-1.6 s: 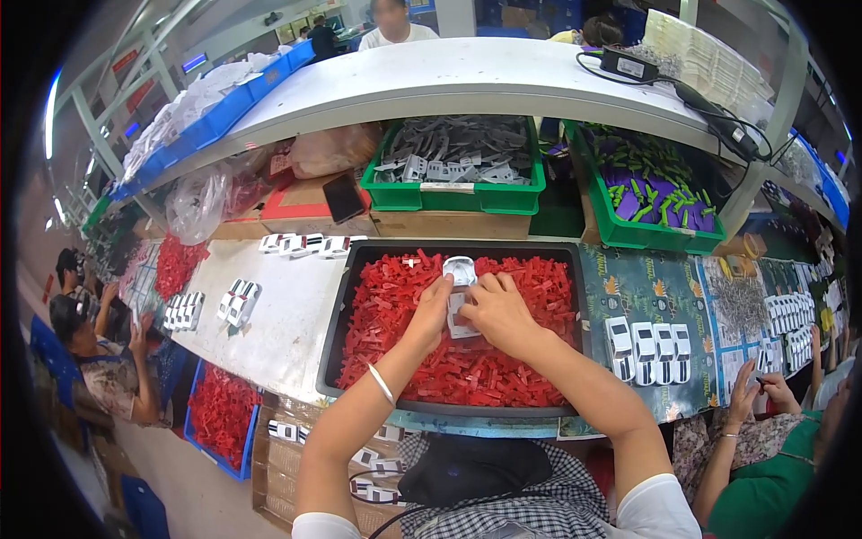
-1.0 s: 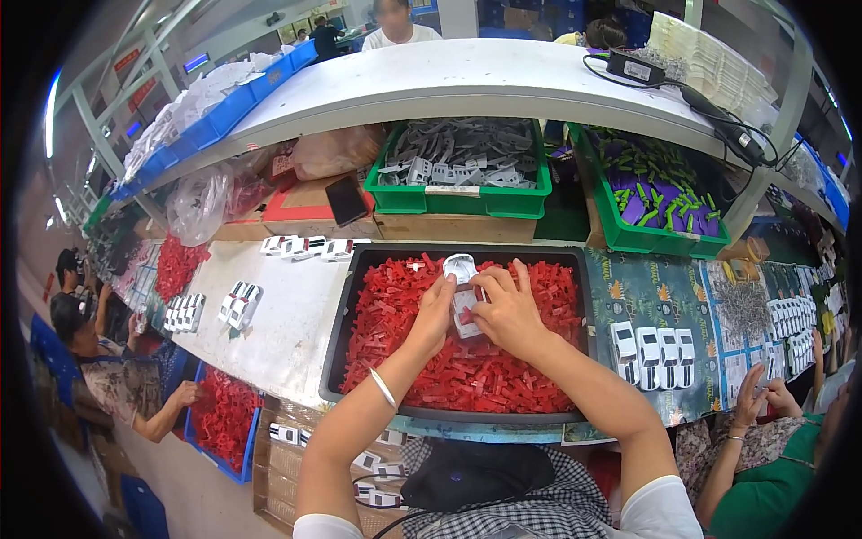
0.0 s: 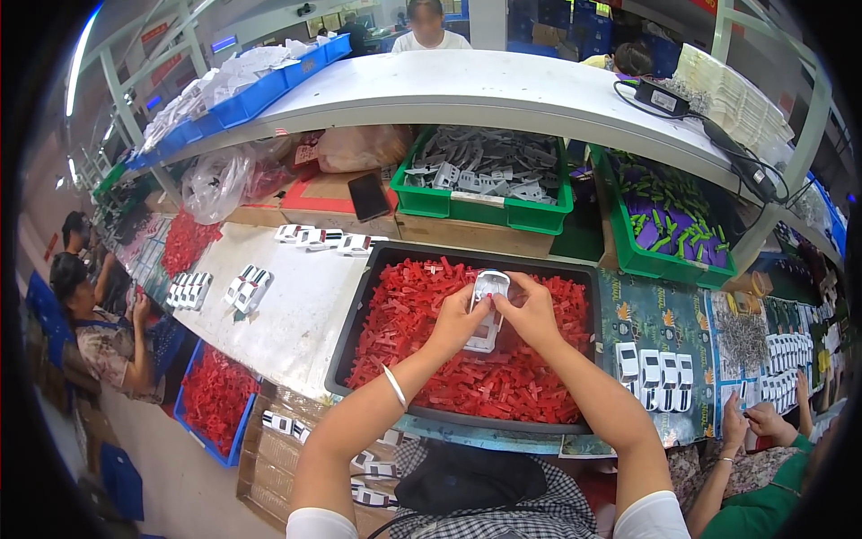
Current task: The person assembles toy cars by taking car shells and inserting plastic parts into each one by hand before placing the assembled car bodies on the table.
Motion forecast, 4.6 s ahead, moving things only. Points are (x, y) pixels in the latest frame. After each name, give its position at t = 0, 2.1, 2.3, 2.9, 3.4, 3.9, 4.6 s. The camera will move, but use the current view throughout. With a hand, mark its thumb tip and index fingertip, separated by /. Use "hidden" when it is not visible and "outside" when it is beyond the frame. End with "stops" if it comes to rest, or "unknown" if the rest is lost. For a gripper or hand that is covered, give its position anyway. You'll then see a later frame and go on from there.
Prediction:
white toy car shell: (486, 310) (268, 297) stops
white toy car shell: (628, 372) (619, 366) (631, 362) (503, 332) (474, 281) (489, 290) (494, 299)
small red plastic part: hidden hidden hidden hidden (494, 307) (484, 284) (490, 287)
left hand: (488, 298)/(494, 295) (345, 284)/(339, 256) (429, 321)/(436, 294) (498, 324)/(509, 307) (459, 258)/(478, 266) (468, 271)/(484, 275) (478, 284)/(488, 288)
right hand: (499, 297)/(504, 271) (614, 400)/(620, 369) (649, 379)/(648, 364) (532, 315)/(532, 296) (501, 314)/(504, 309) (492, 297)/(495, 290) (491, 297)/(499, 277)

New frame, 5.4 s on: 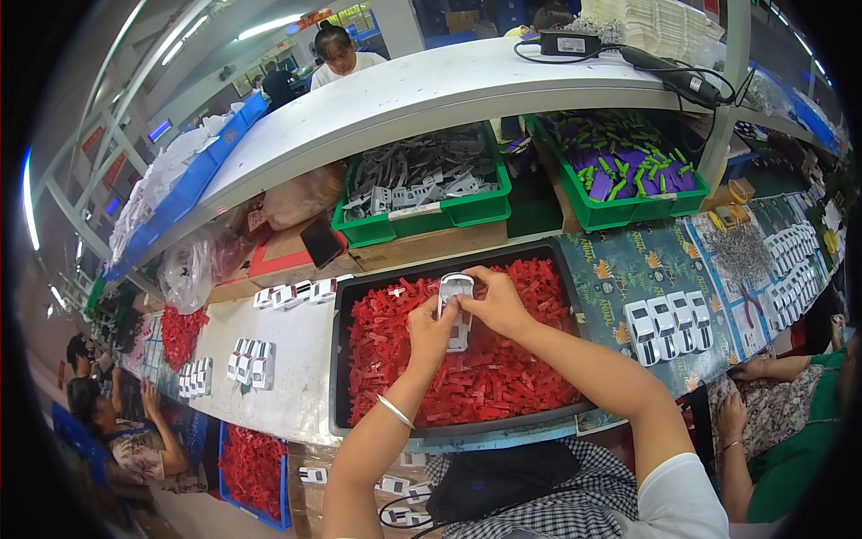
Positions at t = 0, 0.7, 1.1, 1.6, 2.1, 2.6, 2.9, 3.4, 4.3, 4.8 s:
white toy car shell: (455, 310) (337, 311) (301, 352) (272, 358) stops
white toy car shell: (642, 331) (642, 331) (642, 331) (638, 330) (653, 300) (527, 346) (451, 305) (437, 287) (442, 293) (452, 296)
left hand: (453, 299)/(459, 303) (342, 322)/(332, 306) (308, 366)/(292, 349) (276, 364)/(255, 351) (464, 378)/(462, 326) (501, 330)/(500, 290) (437, 290)/(462, 288) (415, 279)/(442, 268) (430, 286)/(445, 271) (434, 289)/(447, 276)
right hand: (459, 297)/(462, 275) (460, 310)/(454, 289) (513, 345)/(510, 329) (638, 378)/(640, 332) (687, 300)/(670, 296) (552, 322)/(544, 316) (500, 303)/(501, 292) (511, 308)/(502, 295) (464, 312)/(458, 307) (465, 318)/(461, 311)

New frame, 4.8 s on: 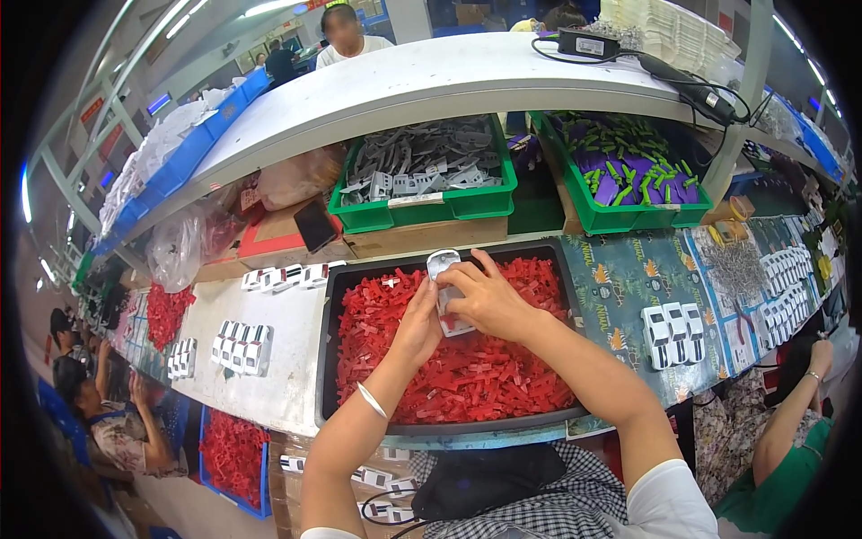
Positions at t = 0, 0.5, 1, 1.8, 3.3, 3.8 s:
white toy car shell: (450, 291) (454, 293) (450, 297) (450, 305) (255, 340) (240, 354)
left hand: (430, 282)/(444, 270) (436, 285)/(443, 273) (442, 287)/(445, 272) (449, 296)/(450, 285) (269, 354)/(258, 340) (288, 349)/(282, 330)
right hand: (460, 314)/(457, 307) (460, 294)/(460, 287) (459, 293)/(460, 284) (455, 293)/(458, 268) (474, 293)/(467, 283) (590, 514)/outside

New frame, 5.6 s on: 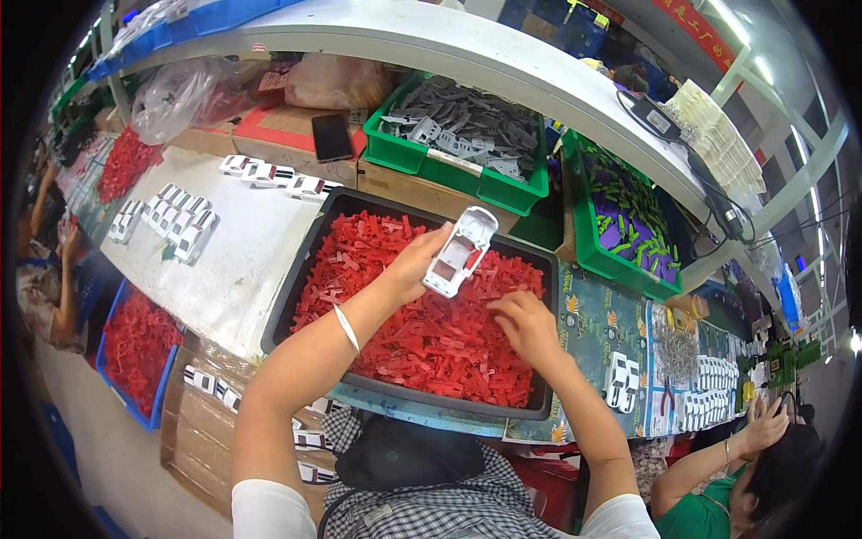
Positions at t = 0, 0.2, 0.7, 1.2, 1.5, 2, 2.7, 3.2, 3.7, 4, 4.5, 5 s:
white toy car shell: (461, 251) (458, 250) (464, 261) (465, 272) (460, 276) (464, 279) (467, 275) (418, 213) (238, 251) (217, 234) (201, 238) (201, 238)
small red plastic part: hidden (496, 310) (462, 256) (468, 259) (468, 261) hidden hidden hidden hidden hidden hidden hidden
left hand: (450, 230)/(473, 243) (442, 225)/(465, 231) (453, 237)/(469, 238) (461, 250)/(474, 249) (464, 258)/(473, 254) (467, 268)/(472, 259) (466, 271)/(468, 258) (417, 218)/(415, 193) (247, 265)/(232, 237) (228, 253)/(204, 233) (246, 240)/(231, 212) (348, 322)/(363, 287)
right hand: (504, 315)/(499, 302) (499, 314)/(497, 307) (472, 268)/(473, 261) (476, 270)/(476, 259) (472, 269)/(491, 231) (469, 270)/(476, 239) (470, 267)/(477, 248) (482, 258)/(492, 232) (471, 271)/(469, 255) (474, 275)/(471, 261) (491, 266)/(488, 256) (604, 382)/(633, 377)

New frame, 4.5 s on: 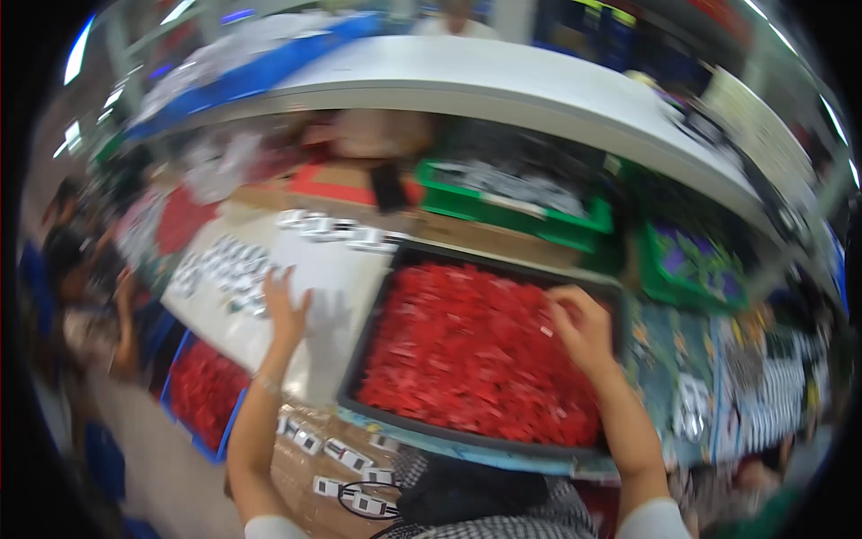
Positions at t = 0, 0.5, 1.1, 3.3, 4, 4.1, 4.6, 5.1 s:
white toy car shell: (684, 406) (683, 398) (632, 386) (496, 286) (507, 298) (506, 299) (510, 308) (510, 308)
left hand: (307, 293)/(289, 268) (416, 371)/(429, 338) (495, 319)/(508, 303) (480, 266)/(504, 270) (495, 280)/(510, 281) (491, 279)/(508, 279) (498, 289)/(514, 287) (500, 293)/(514, 291)
right hand: (555, 308)/(552, 299) (671, 406)/(699, 397) (613, 411)/(628, 393) (521, 315)/(523, 306) (519, 320)/(514, 312) (516, 316)/(515, 308) (520, 308)/(522, 301) (520, 310)/(520, 302)

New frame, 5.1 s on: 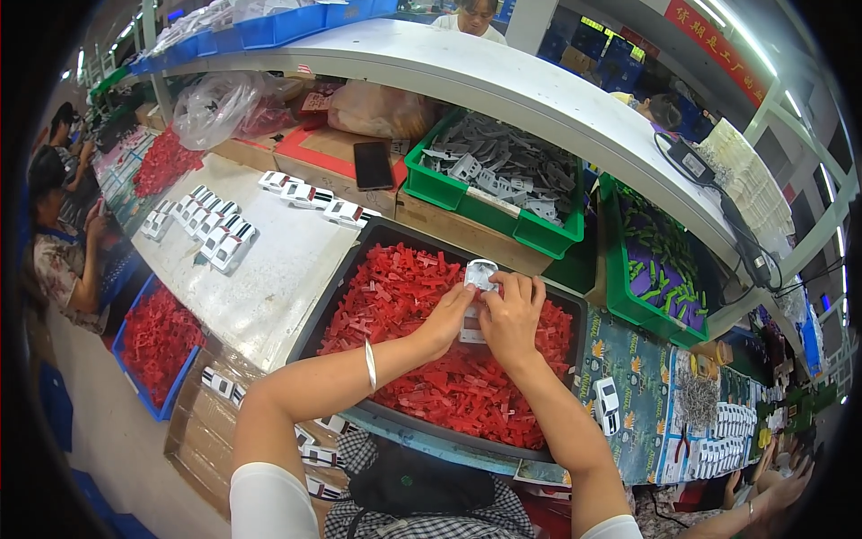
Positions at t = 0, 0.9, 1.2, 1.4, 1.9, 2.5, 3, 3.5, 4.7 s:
white toy car shell: (477, 300) (474, 307) (477, 307) (479, 308) (481, 305) (466, 289) (436, 253) (307, 223) (253, 237)
small red plastic part: (481, 293) (483, 295) (483, 296) (481, 292) (477, 285) (472, 277) (437, 243) hidden hidden
left hand: (468, 285)/(483, 287) (473, 291)/(483, 294) (478, 292)/(483, 295) (481, 298)/(483, 296) (477, 300)/(477, 294) (469, 279)/(468, 281) (430, 240)/(435, 243) (316, 206)/(320, 214) (255, 247)/(238, 229)
right hand: (486, 305)/(487, 297) (482, 305)/(487, 293) (487, 299)/(502, 268) (488, 300)/(494, 274) (484, 298)/(488, 282) (554, 342)/(558, 343) unknown

